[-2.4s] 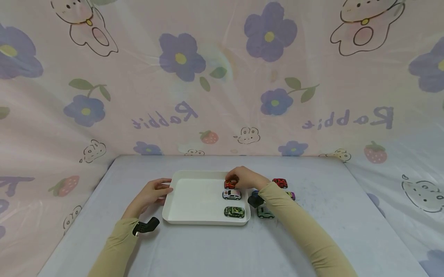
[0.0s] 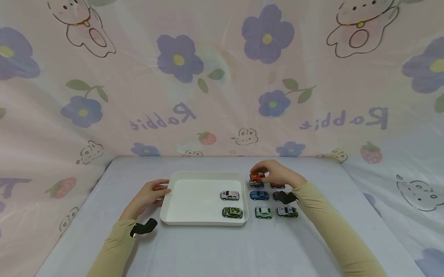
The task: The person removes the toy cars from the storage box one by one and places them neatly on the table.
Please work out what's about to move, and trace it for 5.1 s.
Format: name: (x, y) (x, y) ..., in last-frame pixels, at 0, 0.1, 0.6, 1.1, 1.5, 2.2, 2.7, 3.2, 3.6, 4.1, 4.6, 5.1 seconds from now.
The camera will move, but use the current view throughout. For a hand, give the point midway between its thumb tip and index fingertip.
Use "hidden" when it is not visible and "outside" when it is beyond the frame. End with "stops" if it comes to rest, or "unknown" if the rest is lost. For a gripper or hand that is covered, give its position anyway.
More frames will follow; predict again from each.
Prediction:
orange toy car: (257, 177) (262, 176) (287, 179) (297, 183) stops
right hand: (258, 177) (263, 177) (289, 179) (298, 184) (299, 184) (300, 184) (298, 180) (283, 178) (264, 178) (243, 180) (232, 187) (230, 192)

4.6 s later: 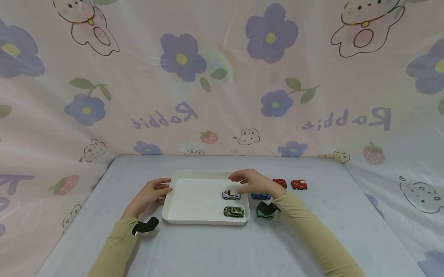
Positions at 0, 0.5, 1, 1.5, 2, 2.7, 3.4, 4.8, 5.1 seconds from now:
white and pink toy car: (231, 195) (231, 195) (231, 195) (231, 194) (231, 194) (231, 194) (235, 185) (294, 193) (300, 194)
right hand: (234, 187) (232, 191) (231, 193) (232, 194) (231, 196) (232, 195) (236, 186) (296, 193) (304, 195)

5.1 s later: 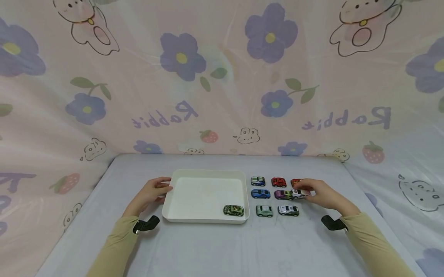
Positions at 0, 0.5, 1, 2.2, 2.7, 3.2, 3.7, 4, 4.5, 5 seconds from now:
right hand: (304, 194) (308, 196) (308, 197) (283, 187) (255, 191) (237, 200) (231, 208) (231, 210) (232, 212) (234, 213)

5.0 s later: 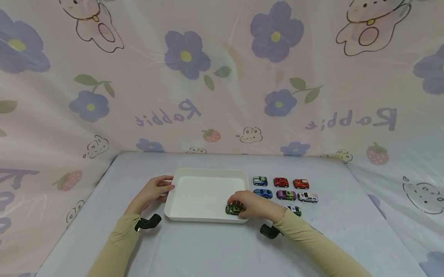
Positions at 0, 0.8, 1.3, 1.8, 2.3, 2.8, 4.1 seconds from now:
green camouflage toy car: (235, 209) (237, 203) (256, 194) (289, 194) (308, 201) (314, 207) hidden
right hand: (236, 212) (237, 206) (256, 197) (287, 196) (310, 203) (316, 210) unknown

